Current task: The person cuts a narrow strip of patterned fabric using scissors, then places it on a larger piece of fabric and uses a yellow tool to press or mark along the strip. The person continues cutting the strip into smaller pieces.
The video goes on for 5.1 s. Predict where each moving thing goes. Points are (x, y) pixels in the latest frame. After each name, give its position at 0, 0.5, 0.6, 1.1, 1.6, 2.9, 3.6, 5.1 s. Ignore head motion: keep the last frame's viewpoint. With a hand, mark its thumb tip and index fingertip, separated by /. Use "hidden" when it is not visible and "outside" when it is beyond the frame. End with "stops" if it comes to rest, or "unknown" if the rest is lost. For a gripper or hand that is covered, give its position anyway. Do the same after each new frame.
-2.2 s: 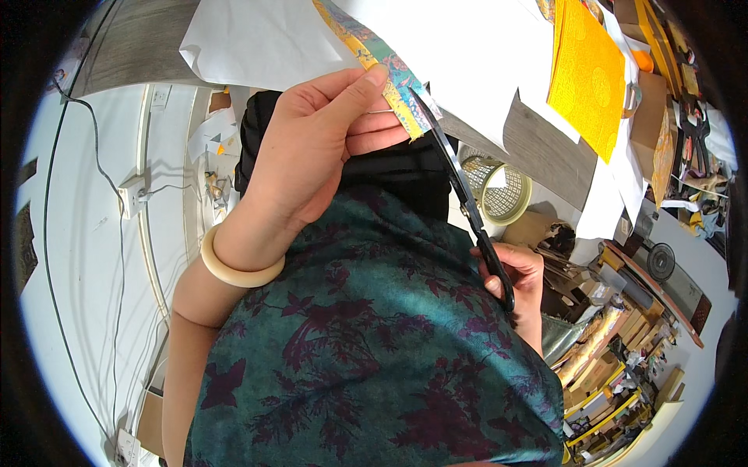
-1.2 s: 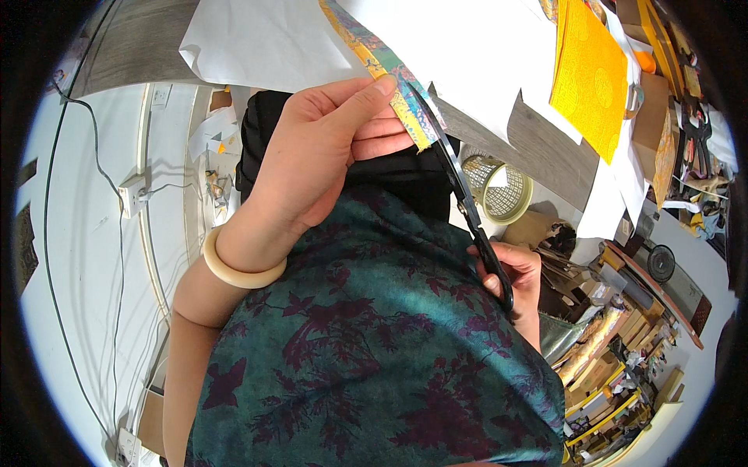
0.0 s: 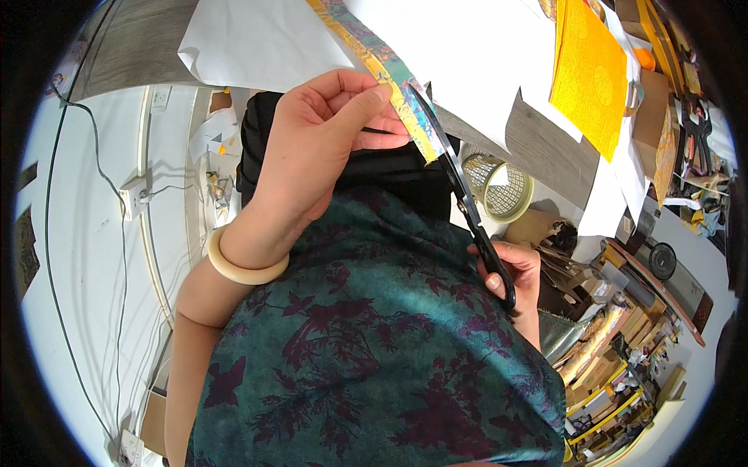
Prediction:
black scissors: (466, 202) (465, 203) (465, 203) (464, 203) (461, 198) (459, 189) stops
yellow-edged patterned fabric strip: (373, 49) (375, 51) (375, 51) (375, 49) (387, 55) (395, 60) (392, 56) (392, 46)
left hand: (382, 92)/(388, 94) (386, 94)/(392, 95) (384, 94)/(390, 95) (384, 90)/(373, 85) (403, 115)/(396, 74) (408, 113)/(393, 47) (394, 90)/(385, 34) (390, 69)/(380, 18)
right hand: (480, 282)/(472, 245) (476, 280)/(470, 244) (475, 280)/(471, 244) (472, 281)/(470, 244) (472, 275)/(465, 240) (463, 273)/(458, 234) (463, 273)/(460, 235) (459, 267)/(458, 228)

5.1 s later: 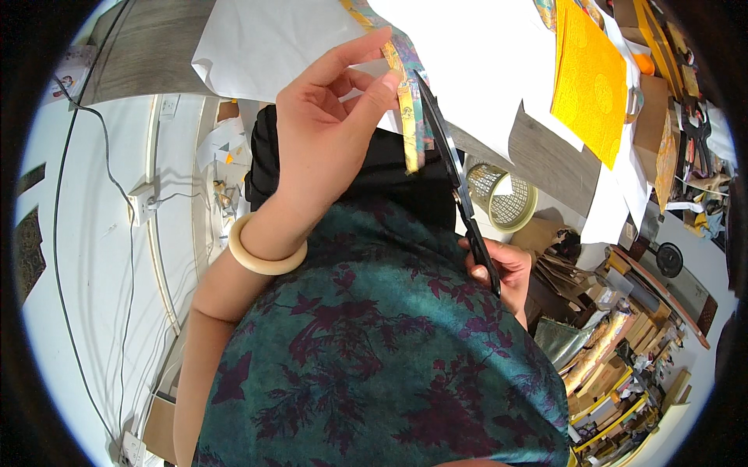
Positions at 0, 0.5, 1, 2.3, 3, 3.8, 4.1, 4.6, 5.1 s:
black scissors: (463, 197) (462, 191) (461, 189) (461, 180) (462, 178) (461, 181) (455, 179) (457, 169) (455, 167)
yellow-edged patterned fabric strip: (400, 63) (416, 82) (420, 83) (425, 75) (427, 76) (410, 59) (401, 57) (419, 67) (415, 60)
left hand: (398, 85)/(387, 35) (413, 107)/(399, 48) (418, 111)/(402, 47) (417, 103)/(400, 38) (422, 107)/(406, 35) (408, 82)/(395, 22) (399, 79)/(388, 22) (421, 96)/(398, 19) (421, 96)/(394, 18)
right hand: (464, 276)/(463, 238) (464, 273)/(458, 234) (461, 270)/(458, 231) (462, 262)/(454, 221) (460, 262)/(456, 221) (456, 260)/(455, 222) (456, 259)/(451, 222) (456, 256)/(450, 214) (453, 255)/(449, 216)

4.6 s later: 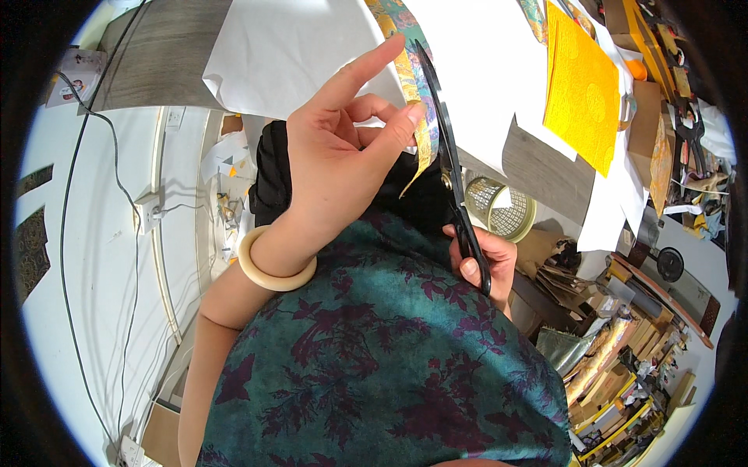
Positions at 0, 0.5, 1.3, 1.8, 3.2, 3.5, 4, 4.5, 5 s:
black scissors: (453, 182) (452, 180) (444, 181) (444, 172) (444, 169) stops
yellow-edged patterned fabric strip: (416, 86) (412, 80) (387, 55) (402, 65) (402, 66) (405, 68) (415, 74) (420, 80) (418, 80)
left hand: (419, 113)/(397, 41) (418, 114)/(393, 40) (376, 66)/(372, 14) (394, 87)/(378, 14) (388, 69)/(380, 10) (396, 65)/(386, 13) (408, 72)/(394, 14) (412, 77)/(396, 18) (410, 78)/(392, 16)
right hand: (454, 264)/(447, 225) (451, 264)/(447, 227) (447, 266)/(444, 225) (446, 263)/(439, 218) stops

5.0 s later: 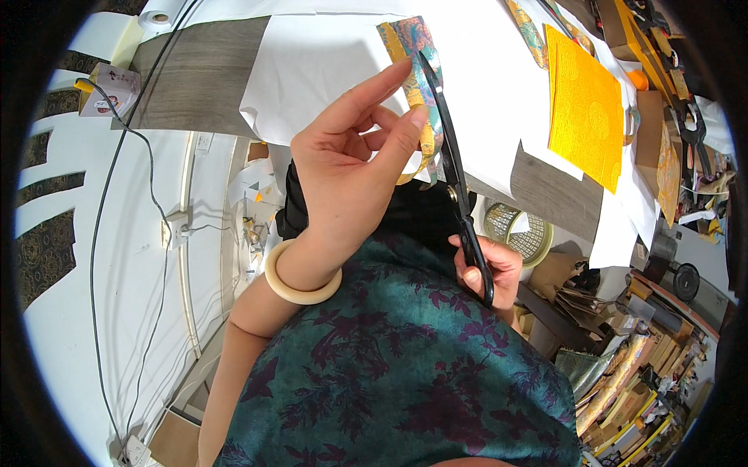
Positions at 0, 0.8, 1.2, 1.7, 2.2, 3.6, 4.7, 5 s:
black scissors: (458, 191) (461, 184) (461, 185) (456, 179) (444, 177) (522, 131) (472, 59) (472, 59)
yellow-edged patterned fabric strip: (428, 118) (439, 121) (439, 122) (431, 128) (414, 126) (448, 159) (232, 143) (206, 135)
thin teal patterned fabric strip: hidden hidden hidden hidden (351, 89) (351, 89) (366, 111) hidden
left hand: (421, 116)/(403, 61) (433, 132)/(416, 71) (433, 133)/(415, 72) (425, 138)/(409, 79) (407, 136)/(383, 73) (439, 171)/(429, 111) (218, 145)/(197, 114) (199, 128)/(176, 99)
right hand: (455, 276)/(452, 237) (455, 269)/(453, 230) (454, 268)/(453, 230) (450, 264)/(451, 226) (447, 263)/(442, 221) (453, 217)/(483, 188) (398, 138)/(405, 129) (560, 272)/(558, 263)

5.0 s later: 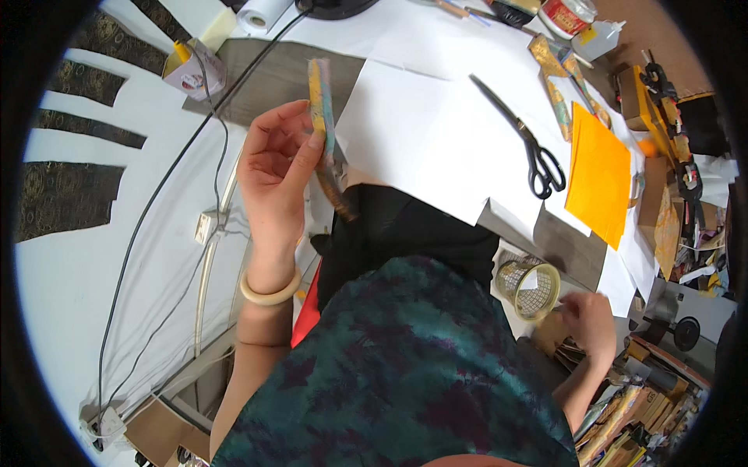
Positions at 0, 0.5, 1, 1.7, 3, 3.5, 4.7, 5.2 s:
yellow-edged patterned fabric strip: (324, 142) (378, 118) (372, 114) (338, 99) (360, 117) (361, 117) (329, 97) (360, 116)
left hand: (320, 135)/(303, 103) (340, 86)/(309, 71) (326, 88)/(324, 90) (324, 118)/(321, 94) (326, 121)/(322, 92) (327, 124)/(324, 94) (328, 123)/(324, 91) (334, 132)/(324, 92)
right hand: (565, 311)/(563, 304) (387, 129)/(388, 127) (344, 93)/(350, 99) (336, 100)/(335, 95) (313, 75)/(306, 75) (307, 76)/(303, 71) (359, 123)/(342, 98) (227, 6)/(231, 1)

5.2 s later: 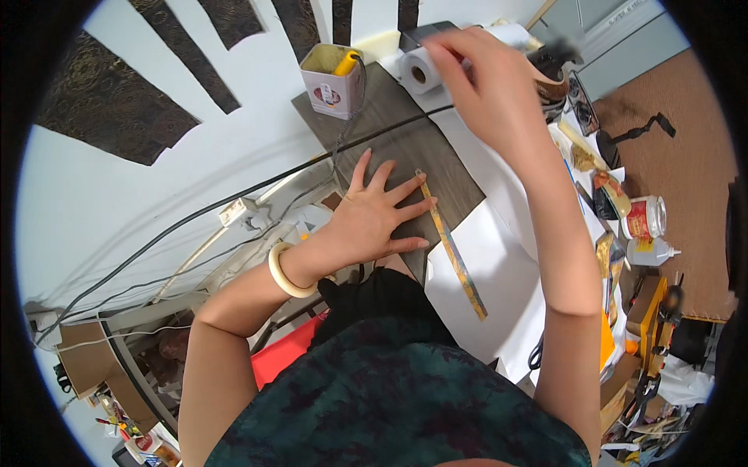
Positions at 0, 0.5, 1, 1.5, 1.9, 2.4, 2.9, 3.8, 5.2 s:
yellow-edged patterned fabric strip: (450, 245) (430, 242) (424, 243) (424, 244) (425, 245) (424, 244) (424, 243) (425, 245) (437, 239)
yellow-handled mini iron: (345, 67) (447, 94) (549, 144) (454, 171) (453, 170) (445, 161) (446, 166) (444, 165) (348, 59)
left hand: (420, 243)/(432, 201) (400, 241)/(412, 195) (390, 242)/(400, 196) (388, 243)/(398, 198) (387, 244)/(403, 198) (386, 247)/(403, 199) (387, 243)/(402, 198) (386, 246)/(402, 198) (403, 231)/(406, 180)
right hand: (422, 68)/(425, 61) (357, 16)/(381, 20) (552, 144)/(544, 140) (461, 169)/(470, 168) (458, 168)/(469, 167) (450, 160)/(462, 160) (450, 166)/(464, 165) (448, 167)/(462, 164) (424, 161)/(437, 159)

